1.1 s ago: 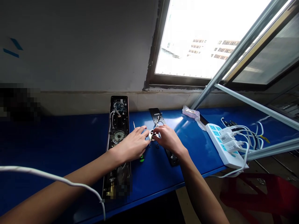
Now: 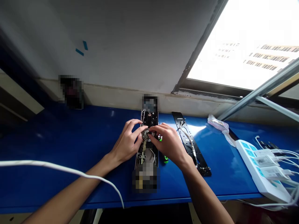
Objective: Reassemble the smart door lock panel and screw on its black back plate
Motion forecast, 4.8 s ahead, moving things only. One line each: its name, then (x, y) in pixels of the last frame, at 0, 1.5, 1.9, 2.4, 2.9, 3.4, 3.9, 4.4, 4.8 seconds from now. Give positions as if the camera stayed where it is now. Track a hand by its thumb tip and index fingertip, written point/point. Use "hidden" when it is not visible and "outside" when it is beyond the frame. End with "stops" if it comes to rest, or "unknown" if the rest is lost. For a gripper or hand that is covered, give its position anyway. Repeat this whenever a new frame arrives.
green and black screwdriver: (163, 149) (188, 122) (202, 128) (190, 130) (199, 128) (174, 121) (168, 123) stops
small black screw: (175, 149) (175, 149) (175, 149) (175, 149) (177, 145) (144, 141) (142, 141) (143, 145) (142, 146)
left hand: (141, 133)/(149, 127) (169, 140)/(172, 141) (172, 149)/(170, 150) (171, 151)/(170, 151) (165, 146)/(170, 141) (143, 147)/(145, 139) (143, 144)/(143, 143) (146, 149)/(139, 149) (147, 149)/(140, 149)
right hand: (150, 135)/(147, 133) (189, 122)/(190, 121) (199, 119)/(209, 109) (185, 125)/(190, 116) (194, 120)/(206, 110) (172, 111)/(186, 102) (167, 112)/(180, 104) (165, 114)/(176, 103) (160, 114)/(178, 103)

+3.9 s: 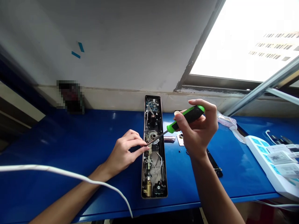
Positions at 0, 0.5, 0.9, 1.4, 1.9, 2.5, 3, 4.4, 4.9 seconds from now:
green and black screwdriver: (177, 126) (176, 129) (178, 129) (162, 137) (155, 143) (143, 148) (148, 153) (138, 150) (141, 150)
left hand: (149, 148)/(148, 146) (153, 153)/(145, 153) (154, 153)/(146, 154) (151, 150)/(148, 151) (150, 160)/(151, 146) (150, 157)/(150, 144) stops
right hand: (175, 114)/(189, 104) (173, 116)/(185, 103) (167, 116)/(188, 103) (160, 135)/(172, 105) (158, 141)/(170, 119) (160, 141)/(148, 124) (158, 145)/(152, 130) (156, 138)/(142, 121) (148, 143)/(143, 128)

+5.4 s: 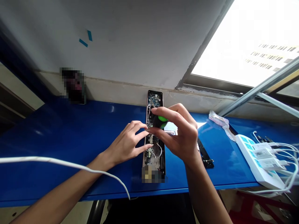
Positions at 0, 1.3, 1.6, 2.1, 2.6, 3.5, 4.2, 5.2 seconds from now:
green and black screwdriver: (158, 123) (207, 131) (209, 131) (202, 131) (218, 131) (199, 125) (199, 123) (197, 125)
small black screw: hidden hidden hidden (196, 146) (196, 143) (162, 136) (164, 135) hidden
left hand: (150, 145)/(150, 133) (182, 156)/(175, 146) (182, 156)/(177, 146) (180, 153)/(175, 145) (167, 144)/(171, 137) (156, 140)/(159, 137) (157, 139)/(162, 135) (156, 141)/(165, 133)
right hand: (151, 128)/(151, 110) (202, 132)/(209, 118) (204, 132)/(211, 119) (198, 131)/(203, 118) (208, 129)/(234, 113) (196, 122)/(223, 107) (196, 121)/(222, 106) (192, 123)/(219, 108)

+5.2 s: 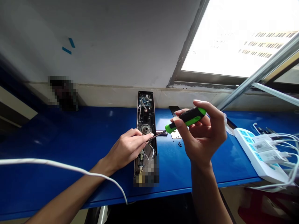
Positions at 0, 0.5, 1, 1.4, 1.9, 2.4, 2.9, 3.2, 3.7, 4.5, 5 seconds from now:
green and black screwdriver: (178, 124) (176, 126) (177, 123) (170, 128) (165, 128) (165, 128) (169, 129) (167, 129) (166, 129) (173, 124) (155, 128)
left hand: (146, 142)/(154, 134) (146, 144)/(154, 136) (149, 145)/(155, 133) (149, 145)/(152, 136) (149, 144)/(152, 136) (149, 144)/(152, 135) (149, 144)/(151, 136) (149, 144)/(152, 136) (149, 144)/(152, 136) (141, 148)/(145, 138) (140, 149)/(142, 143)
right hand: (175, 122)/(196, 105) (172, 123)/(193, 104) (174, 125)/(197, 101) (164, 132)/(177, 110) (165, 132)/(168, 109) (174, 128)/(172, 111) (169, 129)/(173, 113) (169, 127)/(172, 111) (171, 126)/(170, 109) (167, 128)/(183, 105) (153, 131)/(162, 108)

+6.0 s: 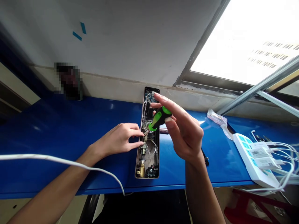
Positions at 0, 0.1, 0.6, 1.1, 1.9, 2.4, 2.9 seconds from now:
green and black screwdriver: (156, 122) (156, 122) (153, 123) (157, 122) (162, 121) (168, 120) (162, 121)
right hand: (162, 125)/(161, 101) (162, 124)/(161, 103) (155, 128)/(150, 108) (160, 123)/(159, 102) (159, 123)/(169, 97) (164, 122)/(176, 98) (159, 122)/(168, 100)

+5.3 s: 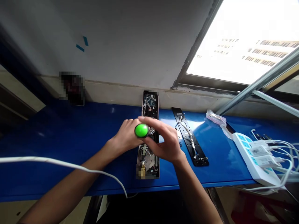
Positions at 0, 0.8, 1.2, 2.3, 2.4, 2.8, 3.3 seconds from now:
green and black screwdriver: (142, 131) (155, 120) (150, 123) (157, 125) (159, 124) (175, 119) (195, 126)
left hand: (147, 130)/(143, 134) (138, 137)/(147, 136) (137, 137)/(146, 138) (138, 137)/(143, 141) (138, 137)/(144, 141) (139, 137)/(147, 139) (170, 144)/(172, 145)
right hand: (143, 134)/(141, 117) (150, 127)/(161, 105) (149, 132)/(152, 109) (155, 127)/(156, 106) (156, 125)/(162, 106) (173, 117)/(190, 98) (191, 124)/(198, 112)

